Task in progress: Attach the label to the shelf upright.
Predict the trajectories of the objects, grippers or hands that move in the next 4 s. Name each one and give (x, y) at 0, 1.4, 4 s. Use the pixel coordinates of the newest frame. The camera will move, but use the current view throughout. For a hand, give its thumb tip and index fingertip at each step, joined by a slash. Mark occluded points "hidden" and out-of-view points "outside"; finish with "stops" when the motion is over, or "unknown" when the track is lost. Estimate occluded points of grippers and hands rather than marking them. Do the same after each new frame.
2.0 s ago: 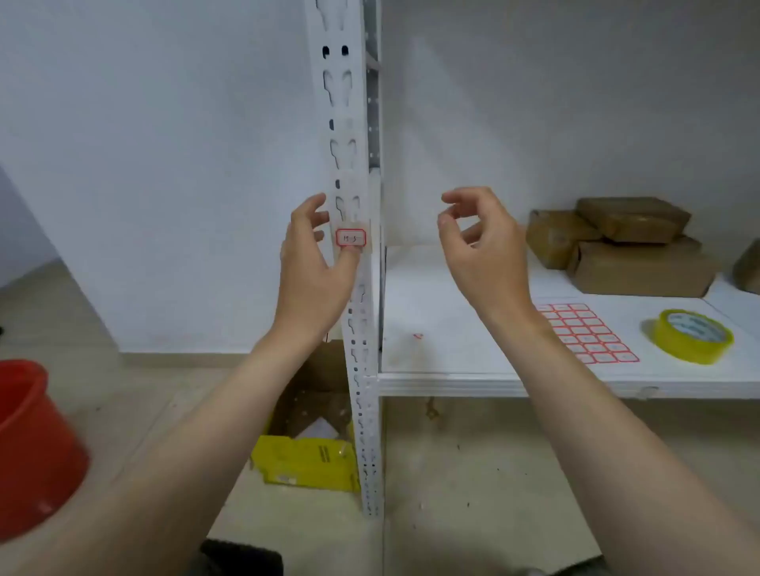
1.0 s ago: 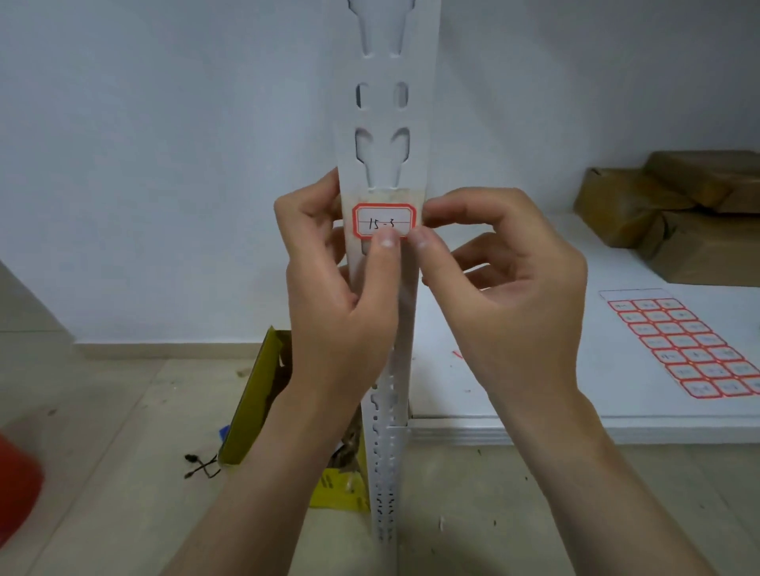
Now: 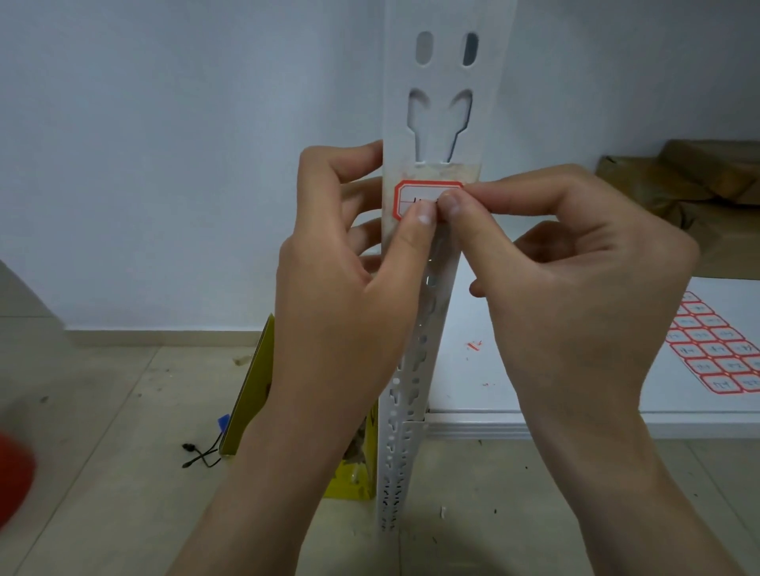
left hand: (427, 194)/(391, 155) (432, 204)/(401, 162) (426, 199)/(405, 163)
right hand: (459, 177)/(475, 183) (448, 185)/(463, 191) (444, 208)/(456, 208)

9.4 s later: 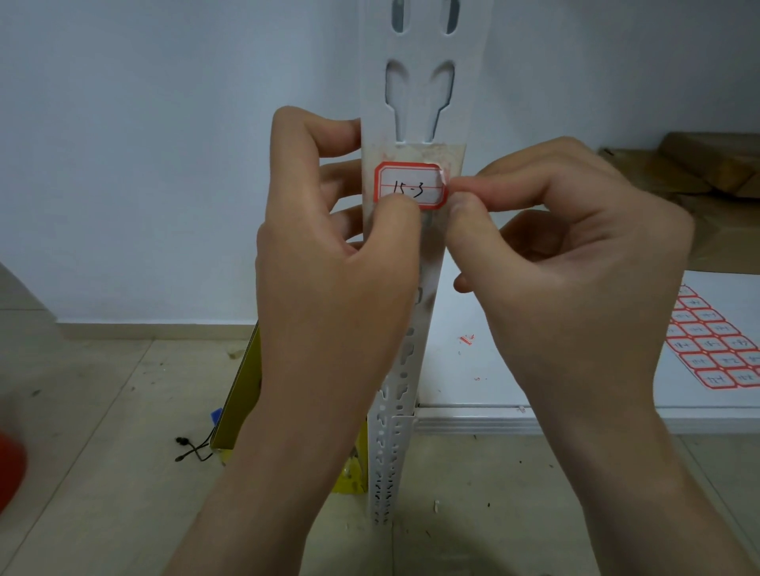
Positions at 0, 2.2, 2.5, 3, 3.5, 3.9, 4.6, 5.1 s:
left hand: (403, 176)/(375, 140) (445, 180)/(437, 176) (448, 178)/(436, 183) (448, 164)/(451, 169) (444, 167)/(444, 167) (442, 166)/(445, 168) (434, 171)/(441, 178) (427, 173)/(437, 182)
right hand: (462, 192)/(457, 197) (502, 176)/(499, 180) (500, 180)/(494, 179) (493, 189)/(475, 173) (486, 183)/(470, 165) (483, 185)/(467, 169) (477, 186)/(464, 173) (474, 191)/(464, 181)

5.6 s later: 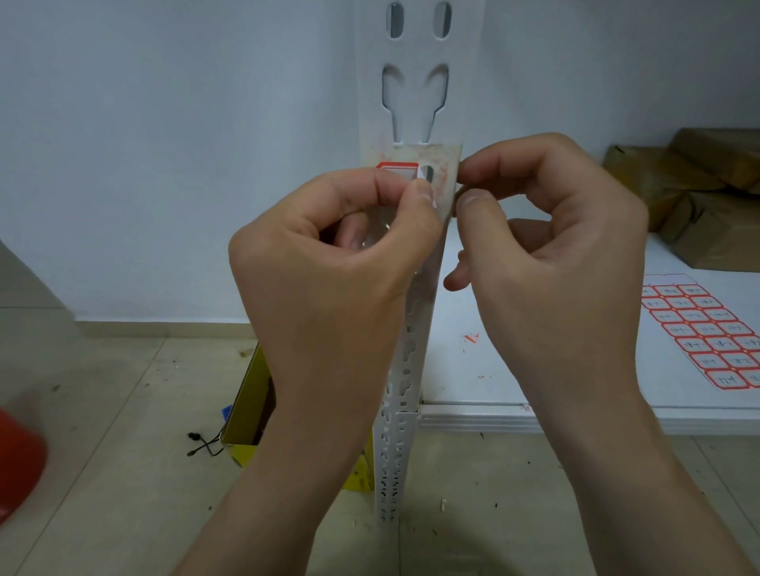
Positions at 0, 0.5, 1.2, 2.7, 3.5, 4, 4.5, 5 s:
left hand: (420, 180)/(433, 189) (415, 178)/(427, 189) (413, 175)/(425, 187) (410, 180)/(419, 200) (406, 181)/(416, 196) (400, 181)/(408, 203) (402, 181)/(407, 201) (399, 189)/(408, 209)
right hand: (467, 192)/(461, 181) (460, 180)/(462, 185) (446, 184)/(461, 180) (443, 179)/(460, 186) (435, 179)/(469, 184) (429, 169)/(470, 179) (425, 176)/(473, 174) (422, 166)/(468, 176)

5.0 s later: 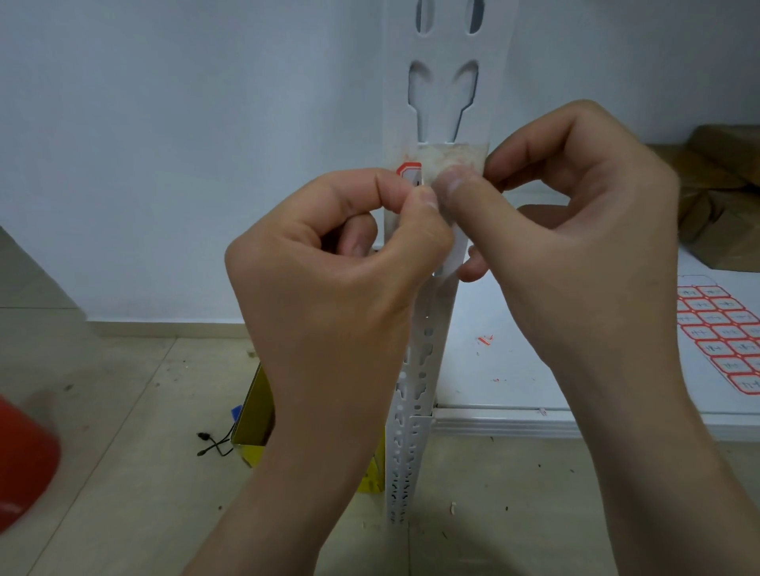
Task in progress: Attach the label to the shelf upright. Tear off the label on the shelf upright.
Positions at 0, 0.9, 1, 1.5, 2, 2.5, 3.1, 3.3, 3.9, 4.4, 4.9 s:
red-bordered white label marked 15-3: (411, 175) (403, 177) (403, 178) (400, 180) (400, 179) (402, 181) (401, 179) (398, 179) (492, 188) (598, 252) hidden
left hand: (424, 189)/(434, 210) (408, 198)/(427, 216) (407, 197)/(426, 217) (412, 205)/(428, 226) (417, 206)/(426, 221) (419, 203)/(427, 221) (422, 203)/(430, 220) (413, 197)/(424, 220) (504, 211)/(512, 230) (634, 265)/(617, 270) (591, 317)/(581, 343)
right hand: (445, 165)/(494, 176) (430, 171)/(441, 141) (441, 178)/(444, 142) (440, 193)/(444, 142) (445, 201)/(443, 137) (460, 203)/(452, 144) (460, 203)/(452, 142) (456, 204)/(451, 142) (539, 146)/(509, 212) (586, 234)/(576, 270) (573, 320)/(581, 350)

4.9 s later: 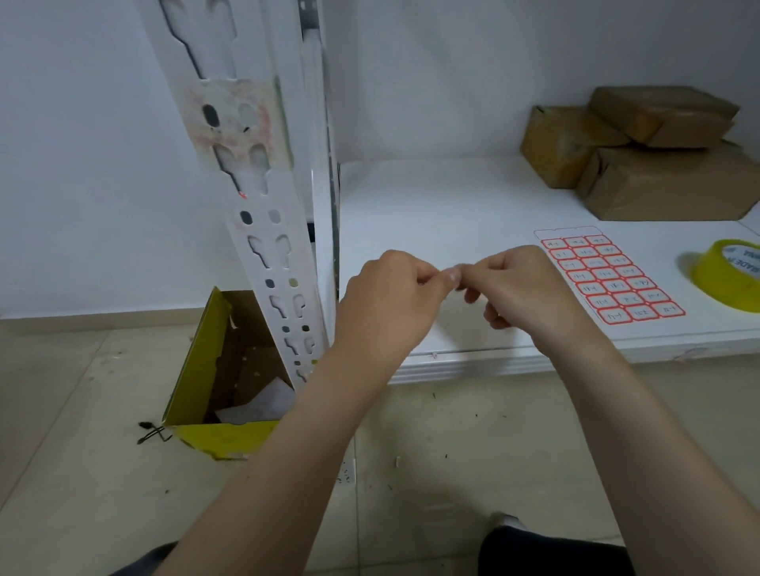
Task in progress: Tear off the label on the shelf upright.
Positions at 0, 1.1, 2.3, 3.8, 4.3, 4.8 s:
left hand: (459, 262)/(456, 288) (239, 111)/(310, 226) (221, 114)/(251, 101) (216, 113)/(221, 81) (214, 135)/(210, 95) (208, 126)/(215, 99)
right hand: (454, 269)/(458, 295) (347, 181)/(340, 138) (234, 118)/(202, 69) (249, 118)/(251, 70) (239, 107)/(262, 76) (258, 131)/(274, 92)

